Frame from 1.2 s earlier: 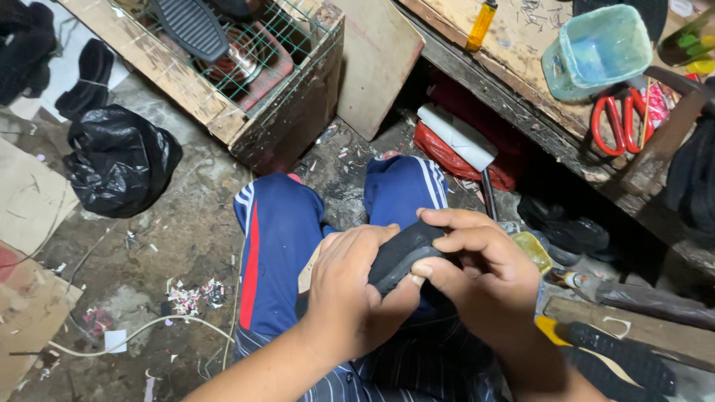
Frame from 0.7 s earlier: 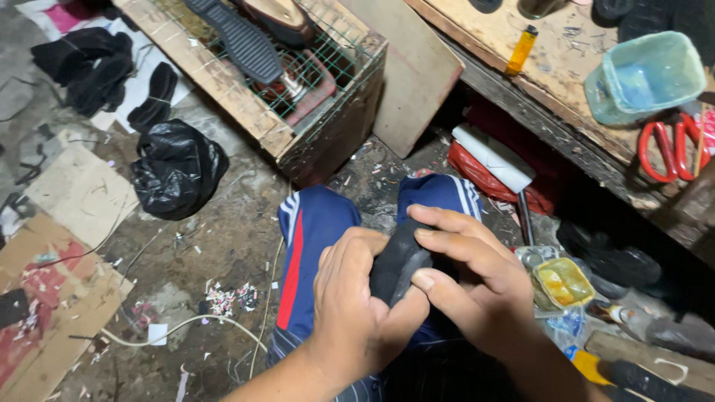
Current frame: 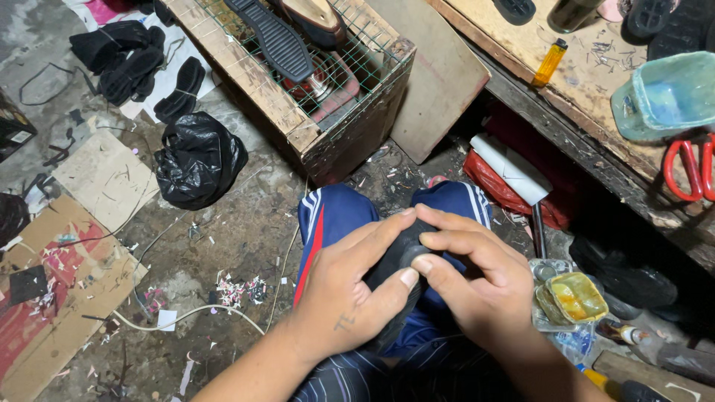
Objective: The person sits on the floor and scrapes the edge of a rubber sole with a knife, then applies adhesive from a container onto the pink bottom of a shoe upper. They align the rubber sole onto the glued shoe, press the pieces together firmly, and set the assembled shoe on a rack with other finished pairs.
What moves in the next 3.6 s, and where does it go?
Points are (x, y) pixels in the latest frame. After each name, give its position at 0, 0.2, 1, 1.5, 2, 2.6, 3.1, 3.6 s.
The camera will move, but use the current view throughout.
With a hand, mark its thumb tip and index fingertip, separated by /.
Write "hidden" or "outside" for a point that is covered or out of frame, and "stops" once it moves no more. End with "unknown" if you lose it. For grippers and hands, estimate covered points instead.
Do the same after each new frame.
shoe with black rubber sole: (399, 266) (399, 272) (415, 258) (430, 255) (420, 260) (383, 263) (371, 257) (369, 259)
left hand: (408, 277)/(405, 215) (409, 293)/(403, 229) (403, 277)/(403, 230) (430, 285)/(422, 222) (419, 287)/(417, 232) (360, 284)/(355, 243) (366, 280)/(350, 240) (354, 271)/(346, 244)
right hand: (423, 265)/(429, 240) (421, 286)/(428, 254) (430, 281)/(445, 231) (448, 275)/(461, 250) (436, 281)/(454, 256) (401, 287)/(406, 248) (379, 283)/(382, 249) (370, 289)/(367, 239)

